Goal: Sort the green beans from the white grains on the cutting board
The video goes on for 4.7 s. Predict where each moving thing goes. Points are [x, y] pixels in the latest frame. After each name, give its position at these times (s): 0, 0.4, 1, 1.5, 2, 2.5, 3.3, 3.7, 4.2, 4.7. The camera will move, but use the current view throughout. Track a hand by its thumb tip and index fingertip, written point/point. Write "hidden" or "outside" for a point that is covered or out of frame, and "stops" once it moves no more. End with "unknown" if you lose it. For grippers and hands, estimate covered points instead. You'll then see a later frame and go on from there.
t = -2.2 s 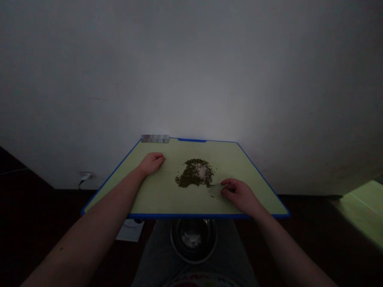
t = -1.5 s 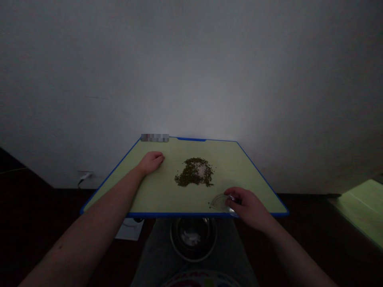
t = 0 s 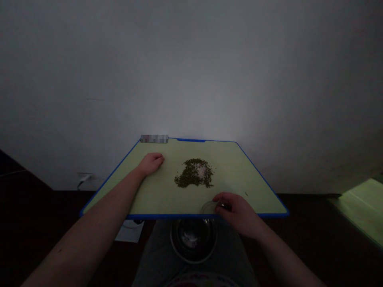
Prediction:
clear plastic protractor: [212, 209] [226, 189] [219, 185] [218, 190] [220, 191] [217, 190] [220, 200] [216, 204] [218, 208] [218, 207]
right hand: [218, 207]/[213, 202] [231, 190]/[229, 185] [224, 186]/[222, 181] [223, 190]/[220, 185] [225, 192]/[222, 187] [222, 191]/[219, 185] [224, 195]/[221, 191] [221, 202]/[217, 196] [225, 206]/[220, 201] [224, 204]/[220, 199]

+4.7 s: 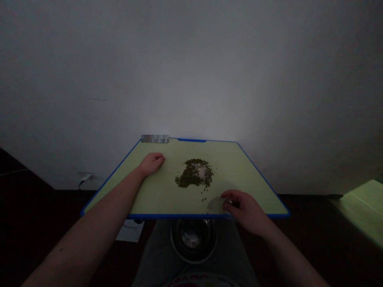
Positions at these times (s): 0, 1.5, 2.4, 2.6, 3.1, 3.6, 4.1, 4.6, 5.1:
clear plastic protractor: [220, 206] [216, 202] [217, 202] [218, 201] [211, 206] [215, 202] [211, 198] [211, 205] [211, 207]
right hand: [225, 204]/[221, 199] [222, 200]/[217, 195] [222, 201]/[218, 196] [222, 198]/[219, 192] [217, 204]/[213, 198] [222, 201]/[217, 195] [219, 197]/[214, 192] [218, 203]/[213, 197] [218, 205]/[213, 200]

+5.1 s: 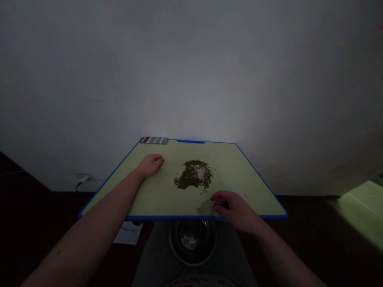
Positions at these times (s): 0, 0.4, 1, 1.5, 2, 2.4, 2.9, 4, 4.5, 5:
clear plastic protractor: [209, 208] [207, 203] [209, 208] [214, 195] [217, 191] [215, 190] [216, 193] [208, 195] [208, 202] [213, 206]
right hand: [216, 206]/[211, 201] [214, 200]/[209, 194] [216, 208]/[210, 201] [221, 196]/[218, 191] [224, 192]/[221, 187] [220, 192]/[217, 186] [222, 194]/[219, 189] [214, 193]/[210, 187] [215, 199]/[209, 193] [219, 203]/[213, 198]

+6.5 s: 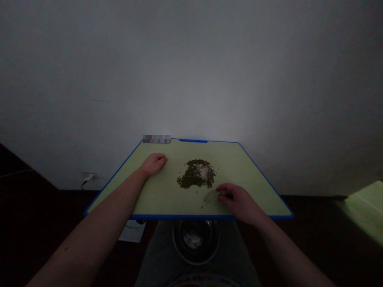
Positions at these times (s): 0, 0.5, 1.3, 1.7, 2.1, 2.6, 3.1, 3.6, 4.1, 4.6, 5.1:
clear plastic protractor: [214, 199] [209, 206] [202, 190] [203, 202] [208, 207] [218, 195] [212, 197] [215, 196] [219, 194] stops
right hand: [221, 197]/[216, 193] [216, 204]/[210, 198] [210, 188]/[204, 183] [212, 200]/[205, 196] [215, 204]/[208, 200] [224, 196]/[222, 191] [220, 206]/[214, 204] [223, 205]/[217, 203] [226, 202]/[221, 201] stops

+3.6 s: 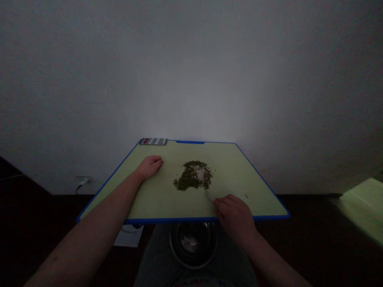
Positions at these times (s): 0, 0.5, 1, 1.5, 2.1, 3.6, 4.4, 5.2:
clear plastic protractor: [211, 198] [215, 196] [213, 197] [213, 195] [217, 194] [218, 193] [213, 197] [219, 194]
right hand: [218, 207]/[213, 205] [221, 204]/[217, 203] [219, 206]/[214, 206] [219, 204]/[215, 203] [222, 203]/[219, 202] [226, 197]/[221, 197] [221, 203]/[215, 202] [225, 200]/[220, 198]

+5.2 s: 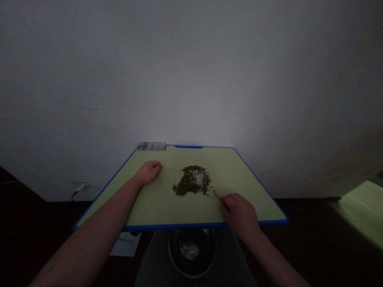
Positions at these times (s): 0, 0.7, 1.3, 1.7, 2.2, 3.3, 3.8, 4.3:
right hand: [225, 204]/[219, 202] [222, 199]/[217, 198] [220, 203]/[215, 202] [224, 196]/[220, 195] [221, 199]/[217, 199] [221, 207]/[216, 207] [219, 206]/[215, 207] [225, 202]/[221, 202]

